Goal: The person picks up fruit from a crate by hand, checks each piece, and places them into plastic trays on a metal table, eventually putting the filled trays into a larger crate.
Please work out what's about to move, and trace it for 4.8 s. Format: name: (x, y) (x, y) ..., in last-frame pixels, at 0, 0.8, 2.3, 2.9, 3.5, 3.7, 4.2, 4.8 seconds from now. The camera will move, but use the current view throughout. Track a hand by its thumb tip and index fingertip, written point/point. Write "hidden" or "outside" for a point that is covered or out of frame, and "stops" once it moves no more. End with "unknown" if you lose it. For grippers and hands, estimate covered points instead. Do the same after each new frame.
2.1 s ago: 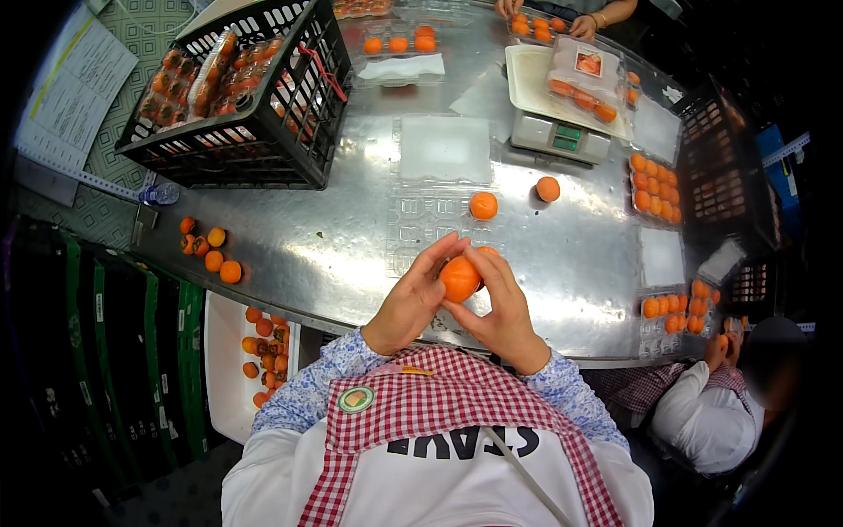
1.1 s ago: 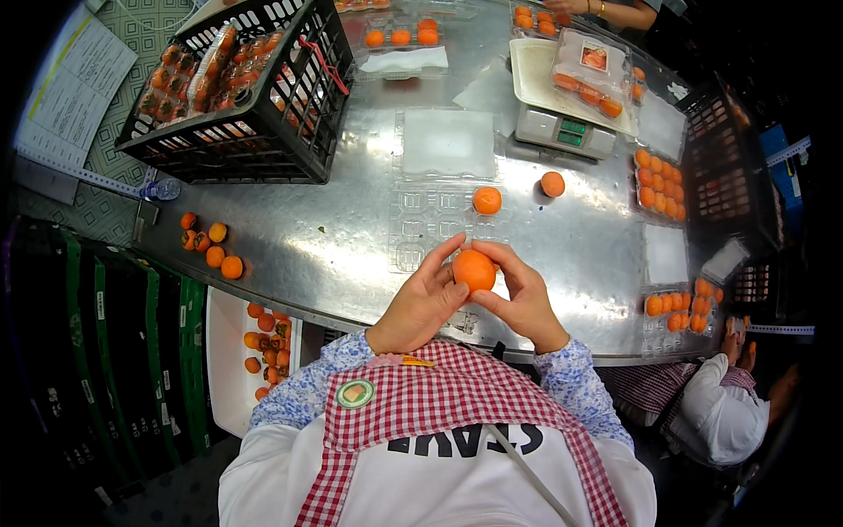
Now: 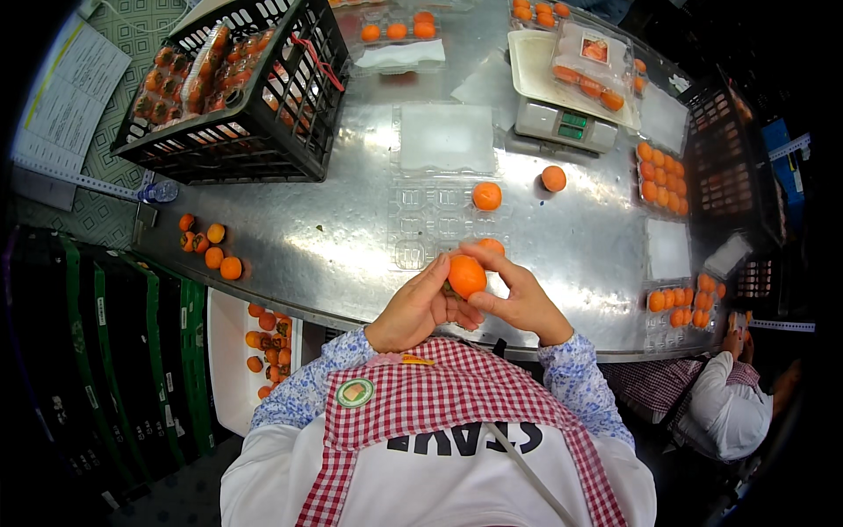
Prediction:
orange persimmon: (465, 275) (428, 277) (247, 347) hidden hidden hidden hidden hidden
clear clamshell pack of persimmons: (204, 69) (204, 69) (204, 69) (204, 69) (204, 62) (233, 46) (195, 68) (190, 128)
left hand: (437, 257)/(478, 261) (401, 270)/(438, 259) (256, 338)/(249, 334) (308, 335)/(300, 321) (170, 99)/(151, 80) (226, 58)/(202, 39) (182, 57)/(176, 58) (102, 160)/(131, 119)
right hand: (469, 299)/(465, 250) (435, 311)/(433, 251) (384, 327)/(367, 302) (368, 305)/(352, 284) (277, 223)/(271, 209) (273, 236)/(267, 219) (403, 215)/(399, 208) (387, 234)/(377, 222)

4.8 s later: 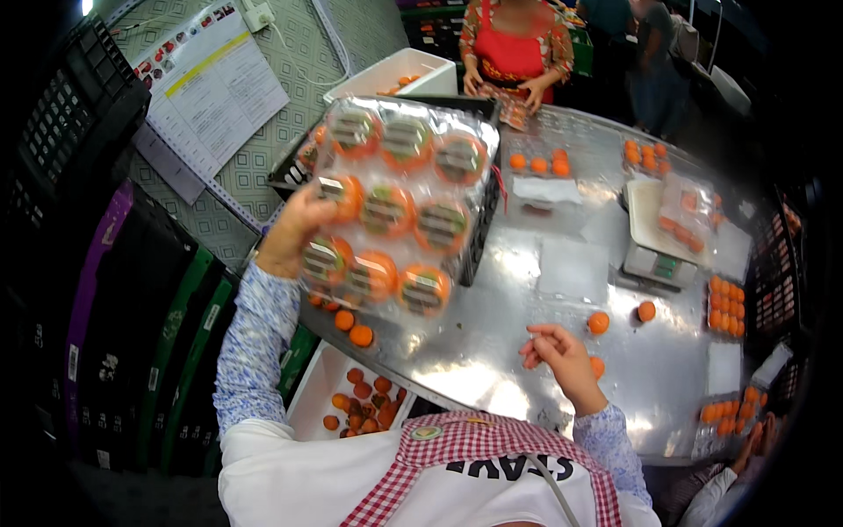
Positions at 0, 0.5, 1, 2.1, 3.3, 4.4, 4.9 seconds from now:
clear clamshell pack of persimmons: (389, 208) (465, 359) (460, 362) (451, 344) (453, 343) (466, 344) (468, 356)
orange persimmon: (325, 260) (423, 399) (415, 362) (424, 317) (424, 317) (435, 317) (441, 322)
orange persimmon: (373, 275) (456, 408) (430, 386) (421, 342) (421, 341) (433, 342) (435, 348)
orange persimmon: (423, 289) (490, 416) (448, 407) (420, 368) (419, 367) (431, 368) (428, 373)
left hand: (335, 204)/(350, 177) (441, 368)/(446, 340) (446, 356)/(456, 335) (455, 320)/(463, 303) (406, 359)/(399, 351) (415, 359)/(412, 363) (414, 362)/(412, 366)
right hand: (538, 341)/(528, 331) (537, 377)/(528, 360) (532, 360)/(541, 340) (552, 372)/(536, 377) (534, 375)/(525, 378) (516, 360)/(521, 361) (510, 387)/(511, 392)

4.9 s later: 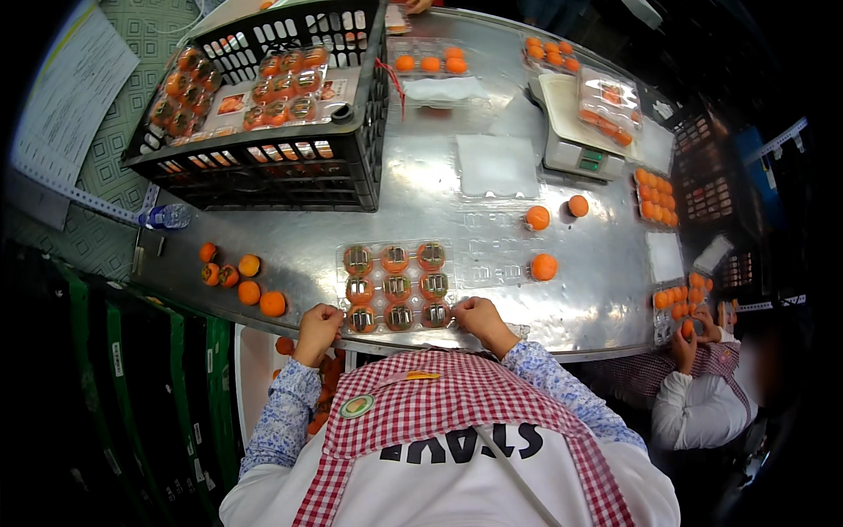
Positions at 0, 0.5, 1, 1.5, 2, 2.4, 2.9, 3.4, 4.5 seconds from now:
left hand: (341, 312)/(341, 316) (338, 316)/(341, 323) (342, 319)/(342, 326) (327, 296)/(330, 306) (314, 235)/(323, 233) (311, 247)/(294, 225) (343, 312)/(356, 270) (395, 336)/(398, 291) (408, 314)/(429, 288)
right hand: (452, 311)/(455, 315) (452, 309)/(451, 313) (454, 309)/(456, 314) (466, 283)/(468, 289) (474, 234)/(471, 232) (464, 323)/(464, 321) (449, 321)/(439, 321) (452, 326)/(446, 320) (455, 303)/(444, 312)

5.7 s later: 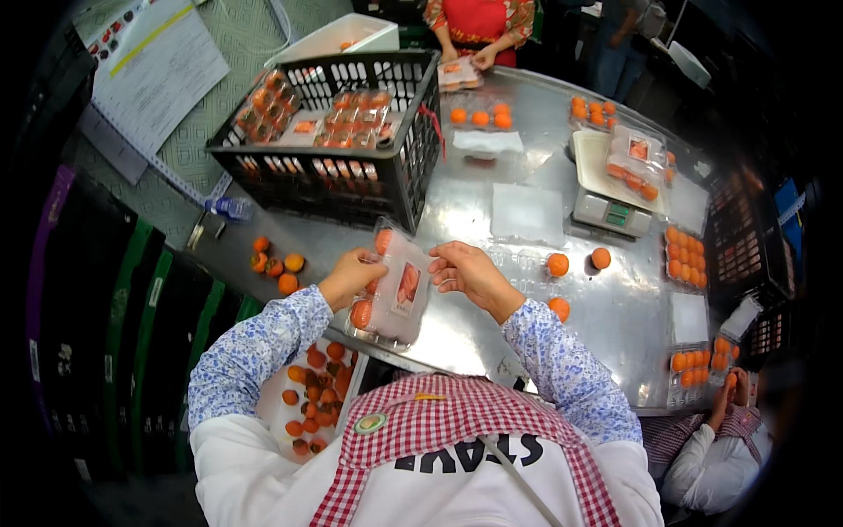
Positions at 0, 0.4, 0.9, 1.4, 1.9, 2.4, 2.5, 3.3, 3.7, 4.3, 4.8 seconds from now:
clear clamshell pack of persimmons: (395, 286) (389, 296) (419, 294) stops
orange persimmon: (386, 271) (386, 271) (386, 271) (386, 271) (386, 271) (386, 271) (386, 271) (449, 273) (447, 269) (363, 346) (290, 428)
left hand: (387, 263)/(381, 258) (363, 305)/(365, 298) (401, 327)/(411, 325) (339, 317)/(334, 309) (362, 255)/(365, 247) (400, 238)/(407, 233) (400, 244)/(407, 239) (358, 304)/(363, 299) (414, 306)/(407, 288) (380, 355)/(366, 331) (296, 423)/(289, 425)
right hand: (440, 248)/(434, 256) (463, 325)/(457, 330) (475, 329)/(472, 331) (484, 308)/(486, 298) (500, 252)/(498, 240) (483, 287)/(472, 270) (475, 283)/(459, 266) (467, 280)/(451, 264) (457, 290)/(461, 257) (412, 360)/(393, 319) (440, 348)/(424, 326)

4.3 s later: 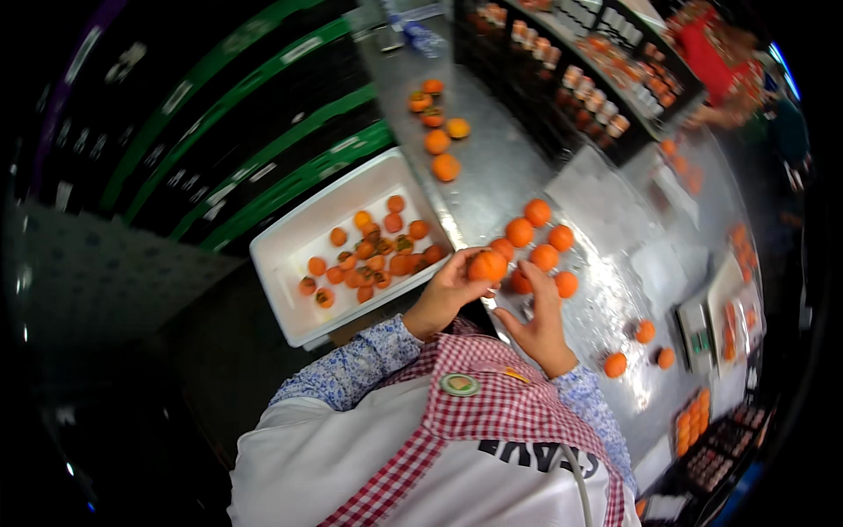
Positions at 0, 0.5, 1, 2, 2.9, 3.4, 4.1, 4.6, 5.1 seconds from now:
orange persimmon: (486, 267) (313, 270) (292, 263) stops
orange persimmon: (565, 285) (565, 285) (565, 285) (561, 284) (574, 309) (514, 276) (514, 299) (525, 302) (522, 305)
dried persimmon calyx: hidden hidden hidden hidden hidden (560, 284) (566, 282) (540, 296) (531, 303)
left hand: (481, 282)/(482, 248) (319, 268)/(309, 265) (302, 252)/(295, 258) (396, 239)/(399, 226) (568, 326)/(586, 286) (514, 296)/(521, 245) (514, 323)/(526, 266) (526, 329)/(544, 269) (523, 328)/(544, 289)
right hand: (502, 310)/(525, 264) (523, 316)/(529, 287) (553, 317)/(561, 295) (553, 295)/(569, 278) (552, 330)/(590, 303) (568, 296)/(572, 288) (573, 287)/(572, 286) (542, 319)/(546, 304) (528, 321)/(538, 304)

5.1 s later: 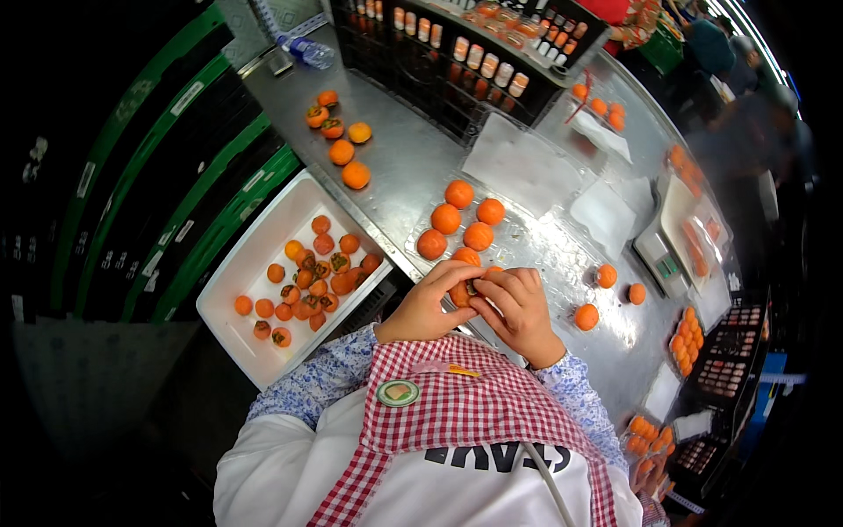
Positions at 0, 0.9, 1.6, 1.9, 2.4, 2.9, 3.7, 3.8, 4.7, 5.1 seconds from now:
orange persimmon: (464, 291) (256, 299) (259, 293) (258, 295) hidden hidden hidden hidden hidden hidden
orange persimmon: hidden hidden (496, 286) (498, 285) (522, 290) (529, 311) (521, 308) (521, 309) (558, 334) (562, 339)
left hand: (474, 313)/(482, 269) (264, 293)/(252, 286) (264, 291)/(249, 281) (262, 293)/(244, 284) (281, 275)/(276, 265) (459, 294)/(466, 280) (514, 284)/(538, 291) (515, 280)/(542, 295) (554, 345)/(572, 315) (558, 360)/(582, 322)
right hand: (476, 305)/(480, 285) (485, 289)/(482, 281) (489, 308)/(504, 266) (493, 304)/(505, 267) (526, 299)/(521, 274) (560, 309)/(512, 297) (534, 327)/(557, 306) (549, 328)/(564, 312) (538, 356)/(581, 315) (546, 357)/(583, 326)

